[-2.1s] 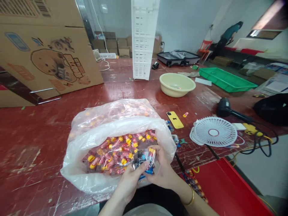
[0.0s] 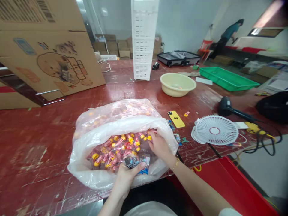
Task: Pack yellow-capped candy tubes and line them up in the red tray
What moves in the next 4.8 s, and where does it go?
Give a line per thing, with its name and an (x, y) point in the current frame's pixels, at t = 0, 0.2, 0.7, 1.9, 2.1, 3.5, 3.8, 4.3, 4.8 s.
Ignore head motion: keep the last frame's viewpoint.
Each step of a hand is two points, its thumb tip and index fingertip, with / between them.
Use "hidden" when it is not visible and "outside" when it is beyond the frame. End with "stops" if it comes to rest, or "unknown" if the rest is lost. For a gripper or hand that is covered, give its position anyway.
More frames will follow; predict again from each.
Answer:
stack of blue printed sleeves: (137, 163) (140, 163) (139, 160) (140, 156) (141, 157) (144, 164) (137, 166) (140, 163) (142, 166)
yellow-capped candy tube: (149, 137) (154, 141) (156, 143) (150, 157) (152, 155) hidden hidden hidden hidden
yellow-capped candy tube: hidden hidden hidden hidden hidden hidden hidden (158, 145) (151, 156)
left hand: (146, 162)/(144, 163) (148, 160)/(147, 163) (149, 159)/(147, 160) (150, 151)/(153, 150) (152, 156)/(154, 158) (151, 163)/(151, 162) (144, 161)/(145, 161) (151, 165)/(146, 165) (152, 162)/(152, 164)
right hand: (150, 140)/(148, 135) (153, 142)/(157, 138) (157, 146)/(157, 142) (146, 176)/(149, 150) (147, 170)/(151, 150) (205, 181)/(207, 176) (155, 146)/(148, 144) (161, 143)/(164, 140) (152, 154)/(153, 151)

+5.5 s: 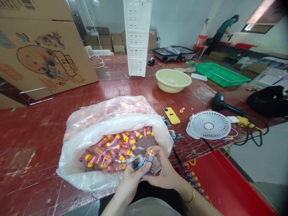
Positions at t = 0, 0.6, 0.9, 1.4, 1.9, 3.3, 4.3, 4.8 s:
stack of blue printed sleeves: (137, 163) (140, 164) (141, 164) (141, 163) (155, 175) (125, 162) (130, 161) (133, 158)
yellow-capped candy tube: (150, 159) (152, 159) (154, 159) (154, 159) (225, 182) hidden hidden hidden
yellow-capped candy tube: hidden hidden hidden hidden hidden (142, 139) (141, 147) (146, 153)
left hand: (151, 163)/(150, 164) (154, 164)/(155, 164) (155, 164)/(156, 164) (156, 164)/(156, 164) (164, 171)/(163, 164) (134, 156)/(134, 160) (141, 157)/(142, 157) (145, 154)/(147, 154)
right hand: (146, 176)/(150, 155) (148, 177)/(152, 157) (149, 176)/(154, 156) (150, 176)/(155, 156) (226, 178)/(229, 181) (146, 140)/(145, 135) (143, 141)/(144, 141) (141, 166)/(146, 147)

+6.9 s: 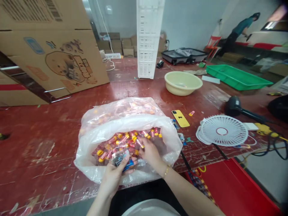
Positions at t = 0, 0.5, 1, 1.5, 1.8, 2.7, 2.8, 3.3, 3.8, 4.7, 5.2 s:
stack of blue printed sleeves: (122, 160) (140, 160) (141, 161) (141, 160) (140, 159) (145, 157) (144, 157) (153, 163) (149, 156) (134, 157) (137, 157)
yellow-capped candy tube: hidden (157, 143) (151, 146) (150, 151) (150, 157) (159, 155) (158, 154) (235, 185) outside hidden hidden
left hand: (131, 155)/(131, 155) (149, 158)/(151, 162) (153, 166)/(148, 163) (155, 165)/(149, 167) (150, 153)/(153, 156) (157, 157)/(157, 154) (156, 157)/(156, 155) (162, 163)/(159, 154) (160, 156)/(156, 153) (144, 156)/(141, 156) (148, 158)/(144, 161)
right hand: (143, 149)/(141, 143) (162, 141)/(163, 140) (154, 150)/(152, 149) (151, 144)/(153, 145) (154, 146)/(154, 148) (152, 166)/(158, 148) (150, 168)/(158, 148) (243, 183)/(244, 187) outside (156, 146)/(159, 136) (153, 144)/(154, 139)

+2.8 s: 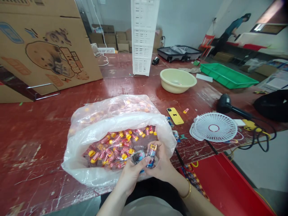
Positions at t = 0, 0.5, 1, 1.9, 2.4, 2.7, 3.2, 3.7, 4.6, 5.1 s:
stack of blue printed sleeves: (138, 158) (147, 164) (143, 156) (128, 158) (130, 158) (133, 157) (133, 155) (135, 156) (151, 163) (140, 158)
yellow-capped candy tube: (152, 154) (224, 179) outside hidden hidden hidden hidden hidden hidden hidden
yellow-capped candy tube: hidden hidden hidden (150, 142) (145, 140) (142, 143) (143, 154) (148, 154) outside hidden
left hand: (150, 157)/(150, 155) (156, 163)/(153, 153) (154, 156)/(150, 152) (138, 157)/(135, 157) (142, 159)/(138, 161) (144, 161)/(138, 162) (143, 149)/(147, 150) (146, 155)/(147, 154) (159, 165)/(156, 162) (148, 157)/(146, 147)
right hand: (144, 168)/(152, 148) (231, 177)/(232, 180) outside (150, 146)/(153, 135) (147, 144)/(148, 139) (144, 147)/(143, 143) (138, 173)/(143, 147) (143, 168)/(148, 149) outside (232, 206)/(231, 203)

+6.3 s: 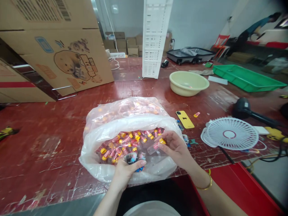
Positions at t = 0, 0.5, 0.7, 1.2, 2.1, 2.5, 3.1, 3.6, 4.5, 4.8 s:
stack of blue printed sleeves: (135, 160) (140, 162) (144, 162) (143, 158) (144, 158) (147, 158) (119, 158) (139, 159) (145, 165) (146, 164)
yellow-capped candy tube: (156, 146) (151, 148) (153, 153) (155, 153) outside outside hidden hidden hidden hidden
yellow-capped candy tube: hidden hidden hidden hidden hidden hidden hidden (163, 141) (156, 149) (160, 143)
left hand: (145, 160)/(141, 162) (153, 161)/(151, 161) (152, 155)/(155, 157) (154, 158)/(156, 156) (151, 158)/(151, 149) (151, 160)/(155, 152) (129, 154)/(127, 153) (148, 160)/(145, 161) (155, 168)/(146, 171) (151, 162)/(146, 169)
right hand: (161, 145)/(161, 138) (152, 144)/(155, 143) (156, 145)/(157, 147) (149, 166)/(154, 149) outside outside (132, 160)/(130, 154) (167, 143)/(167, 134) (157, 148)/(157, 146) (163, 144)/(163, 141)

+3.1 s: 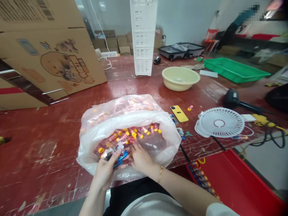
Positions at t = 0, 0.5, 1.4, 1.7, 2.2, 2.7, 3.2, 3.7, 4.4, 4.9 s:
stack of blue printed sleeves: (115, 155) (135, 154) (141, 159) (142, 158) (141, 158) (143, 156) (145, 156) (148, 159) (178, 204) (176, 196)
yellow-capped candy tube: hidden (157, 135) (150, 143) (153, 137) (151, 143) (152, 152) (157, 152) (159, 155) (258, 194) outside
left hand: (124, 150)/(123, 150) (144, 154)/(141, 155) (151, 161)/(142, 164) (147, 156)/(143, 163) (150, 158)/(141, 164) (151, 146)/(156, 149) (156, 155)/(157, 152) (159, 158)/(159, 155) (188, 203)/(187, 197) (186, 198)/(184, 198)
right hand: (130, 157)/(127, 151) (160, 136)/(160, 128) (151, 142)/(151, 140) (156, 137)/(156, 135) (155, 146)/(153, 143) (149, 166)/(153, 146) (151, 165)/(157, 147) (153, 168)/(159, 150) (262, 186)/(265, 193) outside

